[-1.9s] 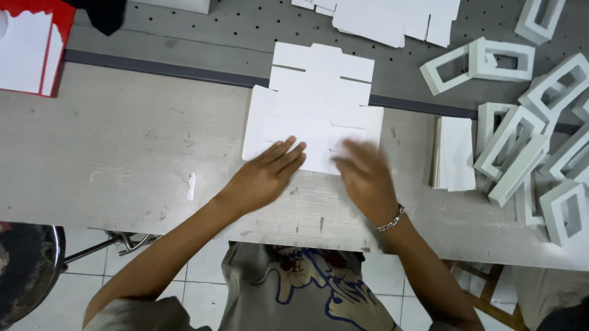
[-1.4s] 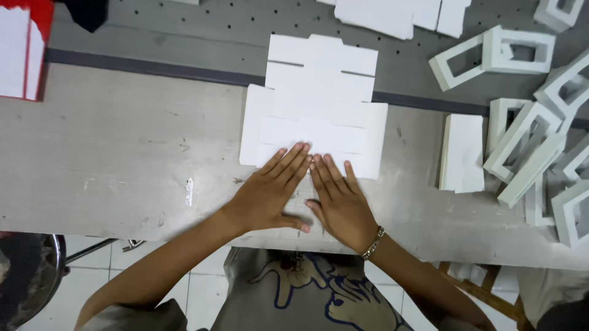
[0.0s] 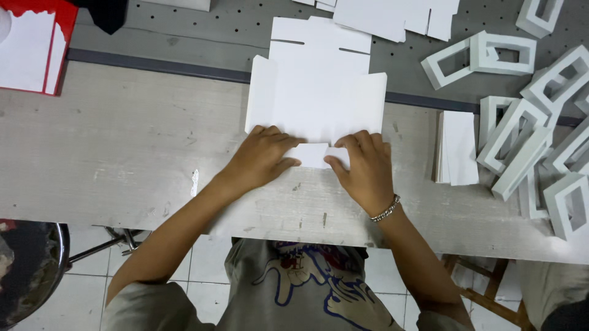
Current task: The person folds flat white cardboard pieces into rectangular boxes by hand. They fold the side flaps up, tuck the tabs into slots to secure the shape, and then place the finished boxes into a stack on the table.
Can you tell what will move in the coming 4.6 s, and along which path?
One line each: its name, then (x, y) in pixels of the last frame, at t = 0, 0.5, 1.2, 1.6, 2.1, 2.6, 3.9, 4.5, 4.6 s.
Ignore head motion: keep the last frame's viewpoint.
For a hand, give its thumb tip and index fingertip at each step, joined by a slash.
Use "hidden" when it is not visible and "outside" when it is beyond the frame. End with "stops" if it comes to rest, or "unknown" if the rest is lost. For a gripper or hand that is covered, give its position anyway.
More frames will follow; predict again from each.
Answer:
white cardboard box blank: (317, 103) (322, 98) (323, 97) (321, 96) (320, 97) (315, 92) (332, 136) (328, 132) (327, 132)
left hand: (298, 166)/(301, 144) (303, 157)/(306, 132) (315, 214)/(315, 150) (309, 161)/(312, 142) (310, 158)/(310, 144) (306, 126)/(319, 106) (281, 137)/(285, 136) (275, 163)/(275, 155) (270, 163)/(268, 157)
right hand: (328, 160)/(340, 147) (334, 155)/(339, 146) (301, 191)/(312, 150) (325, 179)/(324, 147) (333, 159)/(328, 142) (329, 125)/(338, 95) (297, 180)/(280, 170) (296, 166)/(288, 152) (296, 164)/(292, 154)

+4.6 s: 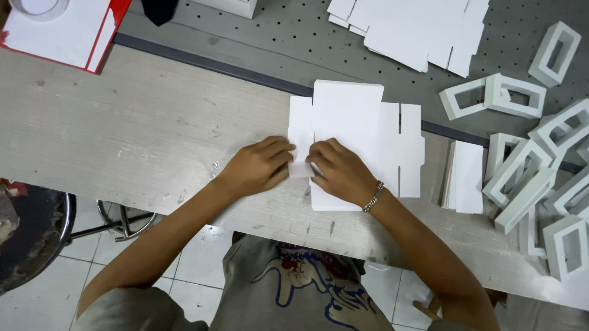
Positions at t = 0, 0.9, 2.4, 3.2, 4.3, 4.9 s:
white cardboard box blank: (348, 145) (347, 145) (293, 136) (301, 154) (303, 147) (355, 136)
left hand: (290, 166)/(288, 161) (306, 192)/(300, 146) (332, 203)/(341, 213) (331, 179)/(345, 145) (276, 118)/(255, 70) (302, 170)/(299, 148)
right hand: (313, 172)/(311, 161) (302, 190)/(301, 155) (356, 176)/(339, 164) (350, 178)/(360, 152) (354, 171)/(373, 149) (423, 154)/(458, 126)

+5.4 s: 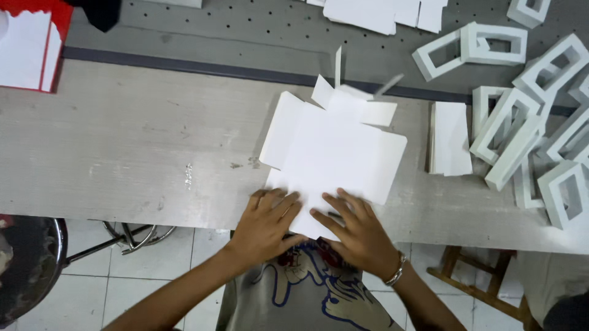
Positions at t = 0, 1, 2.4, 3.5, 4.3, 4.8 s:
white cardboard box blank: (331, 149) (333, 121) (335, 113) stops
left hand: (307, 237)/(300, 205) (313, 156)/(329, 143) (308, 174)/(312, 163) (319, 170)/(318, 154) (336, 145)/(341, 104) (317, 123)/(314, 78)
right hand: (323, 238)/(310, 214) (349, 131)/(364, 115) (343, 178)/(336, 166) (335, 175)/(335, 154) (312, 167)/(339, 114) (298, 154)/(315, 99)

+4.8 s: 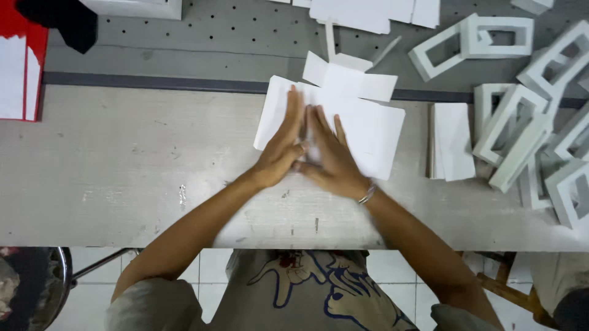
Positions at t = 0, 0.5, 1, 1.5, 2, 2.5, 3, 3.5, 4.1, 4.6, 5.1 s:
white cardboard box blank: (329, 128) (328, 121) (311, 130) (310, 130) (311, 131) (312, 130) (312, 130) (275, 89) (254, 144) stops
left hand: (309, 140)/(303, 92) (289, 152)/(294, 153) (263, 167)/(264, 156) (258, 172)/(257, 160) (261, 145)/(249, 120) (261, 140)/(259, 122) (250, 104)/(234, 77) (221, 123)/(215, 115) (330, 298)/(338, 283) (286, 159)/(299, 149) (297, 180)/(300, 149)
right hand: (293, 169)/(307, 111) (309, 213)/(295, 169) (286, 178)/(275, 159) (287, 166)/(279, 154) (266, 147)/(281, 131) (264, 183)/(260, 150) (269, 167)/(276, 122) (317, 167)/(295, 170) (335, 161)/(306, 153) (317, 156)/(314, 147) (308, 162)/(302, 151)

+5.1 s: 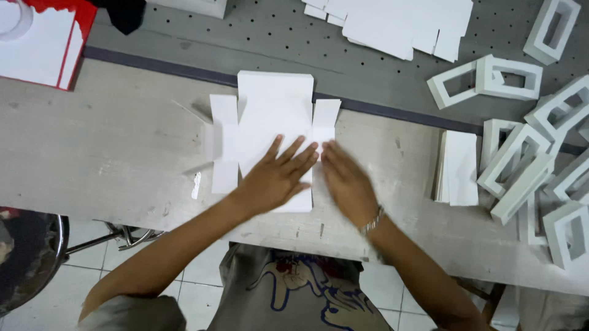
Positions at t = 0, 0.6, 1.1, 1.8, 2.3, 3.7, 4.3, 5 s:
white cardboard box blank: (274, 142) (275, 146) (285, 144) (333, 155) (341, 157) (342, 155) (348, 144) (352, 136)
left hand: (310, 185)/(318, 156) (155, 171)/(159, 140) (235, 181)/(249, 167) (292, 167)/(303, 163) (325, 169)/(323, 166) (319, 166)/(328, 170) (305, 170)/(328, 169) (313, 164)/(320, 157)
right hand: (322, 170)/(318, 159) (339, 173)/(356, 142) (342, 180)/(355, 161) (358, 187)/(357, 186) (352, 174)/(352, 172) (365, 205)/(348, 173) (359, 181)/(349, 175) (358, 178)/(363, 165)

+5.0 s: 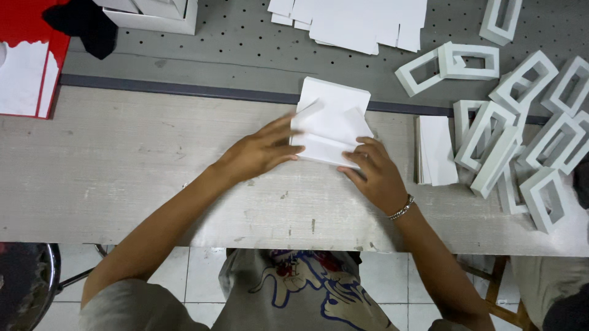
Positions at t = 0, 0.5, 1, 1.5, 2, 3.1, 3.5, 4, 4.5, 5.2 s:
white cardboard box blank: (329, 128) (331, 127) (335, 139) (337, 136) (337, 137) (323, 147) (322, 146) (318, 141) (318, 139) (330, 129)
left hand: (295, 158)/(301, 150) (303, 153)/(304, 151) (331, 176)/(330, 169) (328, 172)/(323, 166) (328, 174)/(321, 166) (293, 167)/(297, 168) (297, 180)/(307, 182) (310, 202)/(310, 188) (315, 200)/(311, 184) (281, 146)/(291, 143)
right hand: (342, 168)/(344, 154) (340, 164)/(346, 162) (333, 188)/(339, 176) (347, 170)/(342, 171) (351, 181)/(344, 180) (312, 188)/(310, 183) (323, 189)/(321, 185) (326, 186)/(328, 182) (323, 184)/(324, 180) (358, 173)/(353, 164)

